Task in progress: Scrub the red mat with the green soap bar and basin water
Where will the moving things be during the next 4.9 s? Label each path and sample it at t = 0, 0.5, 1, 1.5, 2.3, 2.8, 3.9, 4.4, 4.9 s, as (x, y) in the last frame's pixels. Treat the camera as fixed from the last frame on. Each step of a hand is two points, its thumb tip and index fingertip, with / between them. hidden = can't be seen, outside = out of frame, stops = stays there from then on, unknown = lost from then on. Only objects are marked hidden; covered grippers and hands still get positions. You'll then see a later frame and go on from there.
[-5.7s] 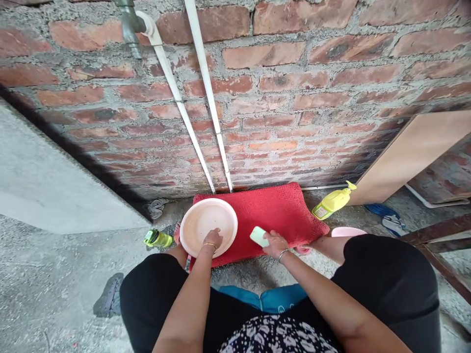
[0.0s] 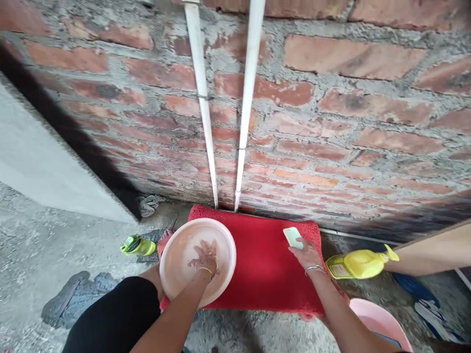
pale green soap bar: (294, 238) (234, 217) (309, 234) (246, 240) (247, 276) (319, 280) (292, 301) (289, 320) (335, 321)
right hand: (292, 247)/(291, 239) (235, 227)/(236, 219) (300, 238)/(304, 234) (251, 253)/(249, 243) (251, 293)/(249, 277) (317, 291)/(318, 282) (307, 323)/(296, 294) (310, 333)/(291, 305) (336, 324)/(328, 313)

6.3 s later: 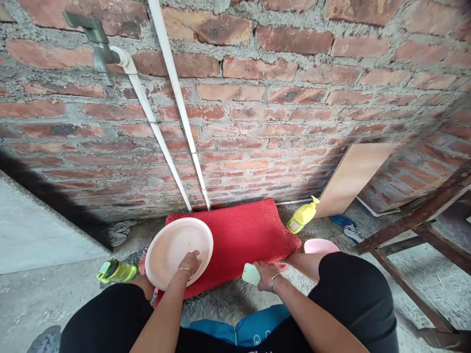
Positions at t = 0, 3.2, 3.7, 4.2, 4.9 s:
pale green soap bar: (252, 275) (234, 226) (266, 230) (261, 233) (257, 212)
left hand: (197, 261)/(198, 253) (198, 265)/(192, 244) unknown
right hand: (263, 291)/(252, 272) (238, 235)/(235, 227) (264, 237)/(265, 230) (261, 243)/(262, 238) (260, 219)/(260, 212)

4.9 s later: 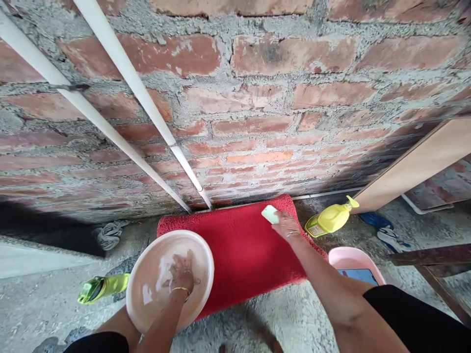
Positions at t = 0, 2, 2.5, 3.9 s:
pale green soap bar: (271, 215) hidden (235, 304) (319, 285)

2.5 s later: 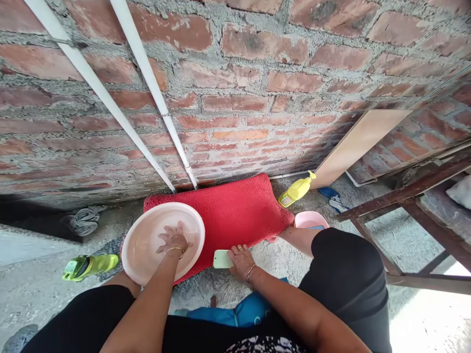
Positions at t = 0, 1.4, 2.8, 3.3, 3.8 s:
pale green soap bar: (223, 259) (287, 236) (273, 225) (251, 213) (280, 209)
right hand: (232, 270)/(226, 257) (275, 241)/(279, 240) (275, 237)/(277, 228) (255, 224)/(255, 213) (279, 219)/(280, 210)

